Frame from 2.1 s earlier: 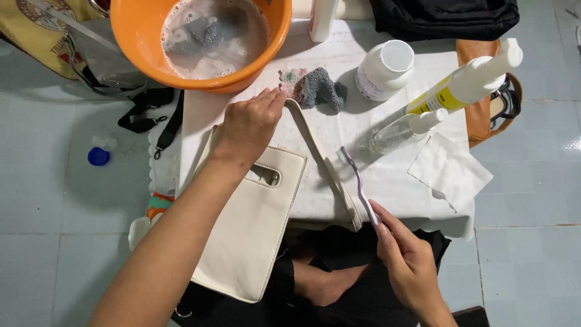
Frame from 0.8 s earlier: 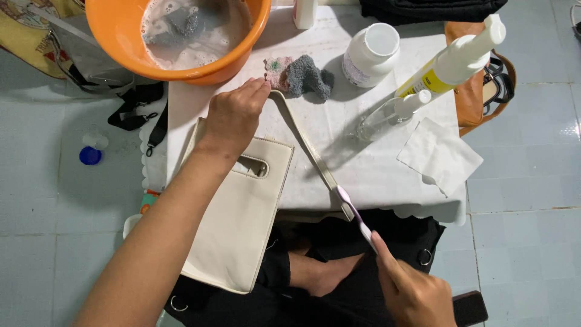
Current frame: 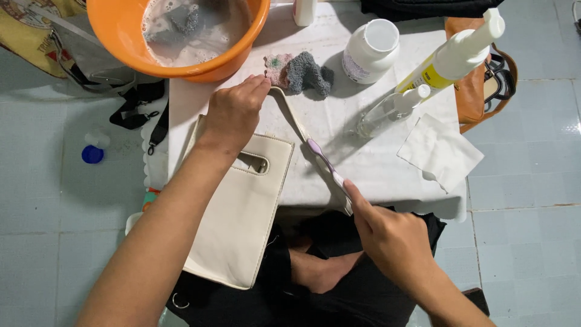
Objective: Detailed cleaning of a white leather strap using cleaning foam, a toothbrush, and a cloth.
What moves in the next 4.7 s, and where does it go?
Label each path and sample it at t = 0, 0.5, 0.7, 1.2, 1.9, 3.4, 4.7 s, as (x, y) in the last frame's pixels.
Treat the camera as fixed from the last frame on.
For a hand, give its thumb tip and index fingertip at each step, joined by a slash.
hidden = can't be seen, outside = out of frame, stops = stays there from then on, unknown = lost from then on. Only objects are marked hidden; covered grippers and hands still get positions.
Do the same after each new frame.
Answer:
purple and white toothbrush: (337, 177) (312, 140) (308, 132) (298, 117) (323, 138) (365, 213) (413, 132)
left hand: (251, 90)/(267, 82) (262, 91)/(270, 82) (261, 92)/(269, 85) (260, 92)/(267, 90) (262, 94)/(267, 90) (244, 89)/(266, 95) (241, 96)/(265, 95)
right hand: (363, 209)/(349, 183) (338, 171)/(326, 154) (331, 159)/(321, 144) (317, 141)/(309, 129) (347, 160)/(336, 154) (401, 237)/(377, 224) (435, 136)/(451, 123)

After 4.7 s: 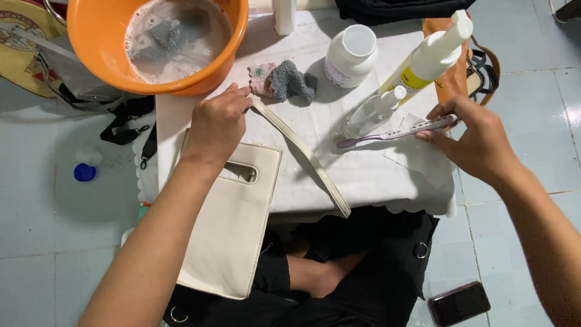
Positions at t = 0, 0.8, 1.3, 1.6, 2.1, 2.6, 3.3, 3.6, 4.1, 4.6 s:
white wiping cloth: (423, 154) (415, 160) (352, 181) (255, 126) (245, 126) hidden hidden hidden (307, 180) (346, 213)
left hand: (227, 108)/(250, 105) (227, 102)/(249, 104) (246, 103)/(250, 99) (242, 97)/(246, 97) (233, 100)/(243, 93) (236, 104)/(247, 97) stops
right hand: (419, 136)/(433, 123) (430, 165)/(431, 163) (374, 177)/(369, 163) (269, 124)/(258, 97) (254, 95)/(256, 98) (263, 108)/(270, 107) (276, 128)/(282, 123) (289, 143)/(292, 138) (308, 172)/(319, 176) (352, 201)/(359, 212)

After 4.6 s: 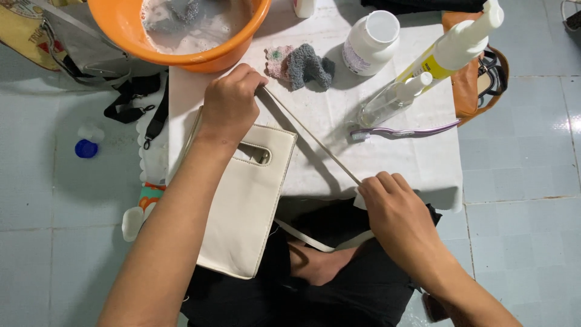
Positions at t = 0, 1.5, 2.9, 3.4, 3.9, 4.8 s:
white leather handbag with strap: (240, 201) (232, 242) (242, 267) (293, 253) (270, 238) (255, 225)
white wiping cloth: (361, 199) (493, 176) (565, 211) hidden hidden (307, 114)
left hand: (252, 86)/(262, 82) (165, 158)/(161, 137) outside (133, 274)/(149, 261) (70, 208)/(91, 183) (164, 122)/(156, 129)
right hand: (365, 189)/(370, 201) (501, 183)/(511, 154) (532, 240)/(493, 257) unknown

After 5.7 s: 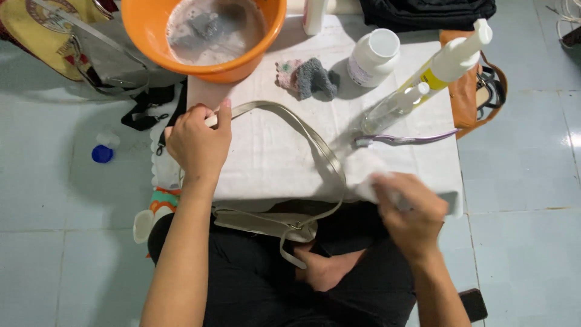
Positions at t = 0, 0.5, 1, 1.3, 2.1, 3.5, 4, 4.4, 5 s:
white wiping cloth: (368, 174) (393, 157) (393, 167) stops
foam pump bottle with yellow label: (443, 67) (443, 67) (443, 67) (443, 67) (443, 67) (443, 67) (443, 67) (472, 60) (326, 143)
left hand: (225, 109)/(212, 125) (233, 109)/(214, 126) (208, 111)/(205, 129) (191, 103)/(194, 127) (272, 130)/(265, 114) (278, 134)/(231, 116) (291, 139)/(222, 107) stops
right hand: (376, 181)/(374, 181) (406, 158)/(416, 139) (313, 157)/(300, 140) (325, 153)/(300, 136) (332, 163)/(305, 137) (343, 184)/(346, 175) (445, 79)/(531, 35) (467, 53)/(508, 28) (298, 149)/(286, 103)

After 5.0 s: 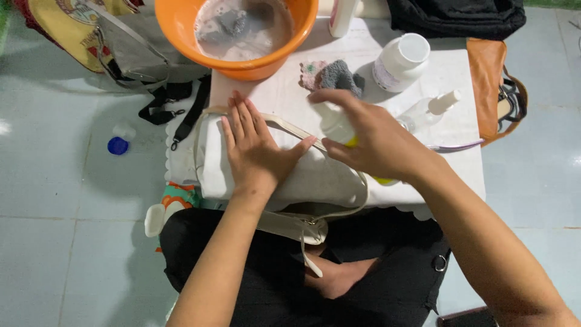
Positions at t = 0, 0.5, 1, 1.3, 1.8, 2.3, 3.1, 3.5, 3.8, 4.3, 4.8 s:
foam pump bottle with yellow label: (354, 141) (338, 136) (340, 138) (339, 138) (342, 136) (342, 137) (344, 139) (343, 142) (326, 101) (333, 98) (331, 135)
left hand: (314, 135)/(244, 99) (314, 140)/(247, 100) (307, 142)/(247, 100) (303, 142)/(246, 99) (314, 140)/(246, 100) stops
right hand: (325, 145)/(317, 98) (320, 146)/(292, 118) (321, 147)/(298, 127) (320, 150)/(291, 122) (323, 148)/(301, 120) (323, 147)/(302, 123) (321, 148)/(304, 126) (317, 153)/(297, 111) (304, 95)/(326, 52) (325, 115)/(335, 52) (335, 152)/(291, 109)

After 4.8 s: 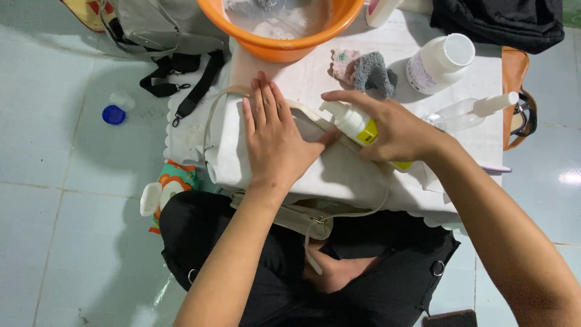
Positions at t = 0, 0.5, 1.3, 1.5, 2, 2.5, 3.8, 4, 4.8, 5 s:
foam pump bottle with yellow label: (368, 134) (367, 137) (367, 139) (368, 141) (370, 142) (370, 142) (373, 144) stops
right hand: (365, 151)/(324, 100) (358, 151)/(327, 112) (359, 151)/(329, 118) (359, 151)/(334, 120) (358, 152)/(332, 120) (357, 152)/(333, 122) (356, 154)/(334, 112) (355, 155)/(336, 117) (357, 154)/(338, 124) (358, 156)/(333, 119)

